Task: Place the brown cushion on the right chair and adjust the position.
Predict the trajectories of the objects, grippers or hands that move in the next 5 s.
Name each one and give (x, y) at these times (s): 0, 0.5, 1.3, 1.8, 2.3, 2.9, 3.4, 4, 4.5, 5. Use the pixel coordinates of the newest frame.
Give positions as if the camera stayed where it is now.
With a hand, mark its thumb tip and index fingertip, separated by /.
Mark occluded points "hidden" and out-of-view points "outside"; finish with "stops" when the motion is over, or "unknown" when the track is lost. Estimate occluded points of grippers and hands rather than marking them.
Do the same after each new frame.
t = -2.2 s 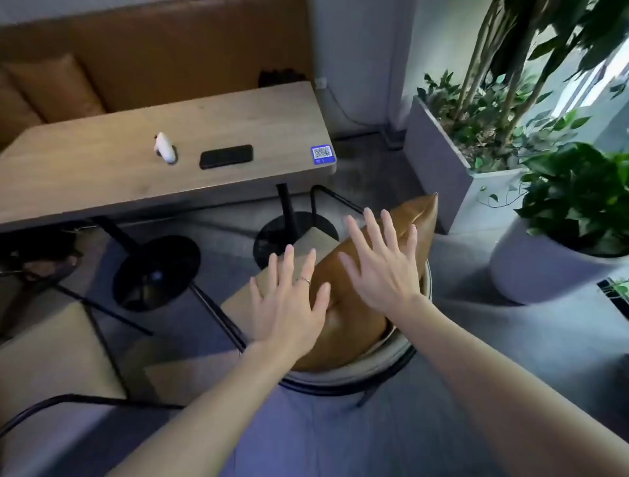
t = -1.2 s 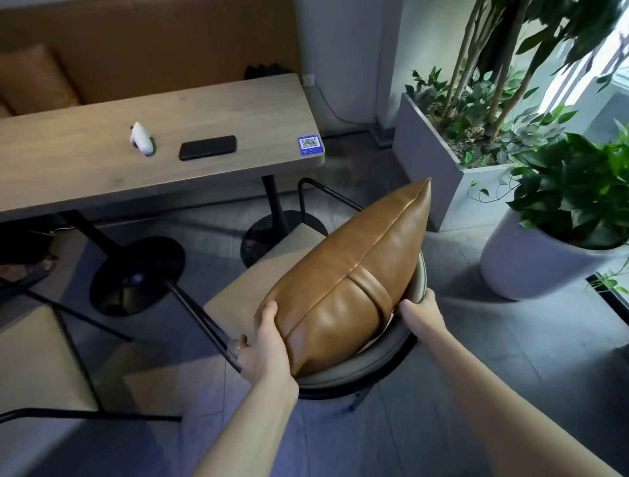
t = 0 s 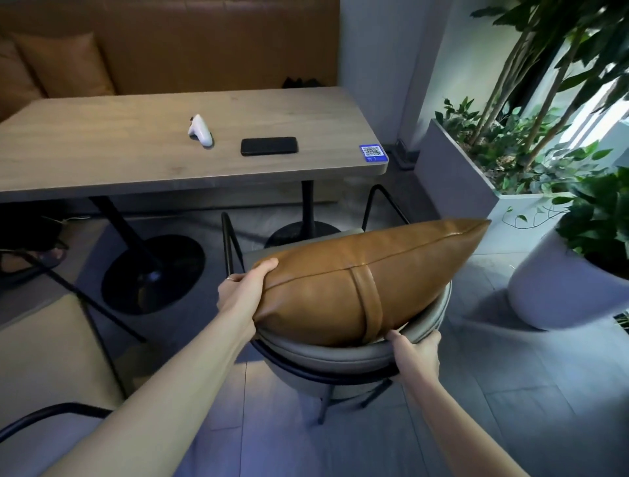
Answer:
brown leather cushion: (359, 282) (323, 260) (318, 257) (311, 261) (310, 258) (309, 252) (308, 251) (304, 246) stops
beige chair with black frame: (334, 329) (316, 308) (319, 310) (316, 318) (315, 316) (318, 311) (314, 307) (312, 302) (308, 302) (307, 303)
left hand: (281, 253)/(260, 272) (239, 225)/(214, 230) (361, 309)/(375, 243) (355, 324)/(371, 250) (360, 320)/(373, 246) (365, 319)/(373, 243) (358, 316)/(371, 242) (366, 309)/(371, 237) (373, 304)/(372, 234) (374, 305)/(374, 236)
right hand: (386, 334)/(415, 332) (336, 305)/(377, 306) (377, 291)/(397, 281) (373, 298)/(392, 285) (375, 294)/(386, 280) (389, 281)/(406, 263) (384, 283)/(401, 265) (380, 275)/(404, 256) (382, 273)/(400, 258) (383, 274)/(401, 268)

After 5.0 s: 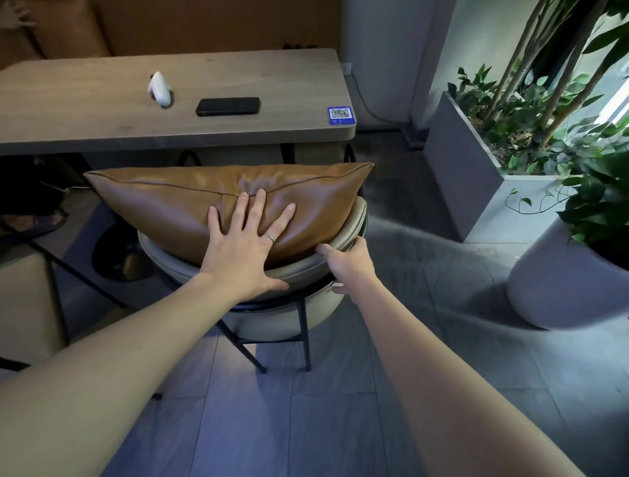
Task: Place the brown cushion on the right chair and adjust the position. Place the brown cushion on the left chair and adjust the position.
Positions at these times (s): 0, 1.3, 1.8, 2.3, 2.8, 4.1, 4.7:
brown leather cushion: (229, 210) (271, 208) stops
beige chair with black frame: (255, 277) (301, 258) stops
beige chair with black frame: (27, 320) (27, 320) (27, 320) (27, 320) (27, 320) (15, 351) (14, 338)

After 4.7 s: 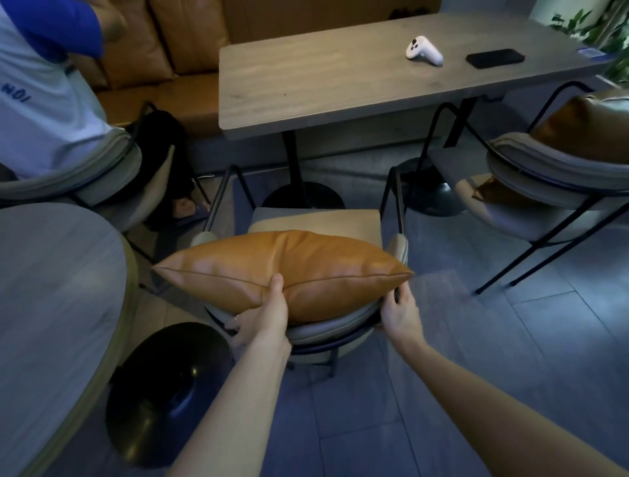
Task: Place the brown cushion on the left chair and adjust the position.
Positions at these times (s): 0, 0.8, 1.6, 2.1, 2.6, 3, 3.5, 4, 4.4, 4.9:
tan leather cushion: (283, 273) (339, 231) (345, 212) (343, 212) (332, 205) (333, 206) (337, 203) (344, 208) (348, 201) (346, 203)
beige chair with black frame: (307, 290) (339, 268) (345, 252) (339, 250) (336, 245) (337, 245) (341, 242) (346, 248) (350, 243) (345, 245)
left hand: (277, 264)/(231, 321) (289, 225)/(263, 252) (290, 223)/(277, 243) (289, 225)/(280, 246) (278, 215)/(266, 236) (279, 212)/(265, 236) (279, 211)/(269, 234) (284, 217)/(274, 239) (291, 208)/(275, 235) (290, 216)/(274, 243)
right hand: (388, 275)/(387, 268) (363, 263)/(417, 254) (315, 280)/(312, 266) (305, 269)/(308, 258) (290, 253)/(297, 249) (291, 253)/(297, 249) (291, 251)/(296, 249) (298, 258)/(302, 259) (306, 254)/(309, 251) (310, 258)/(309, 248)

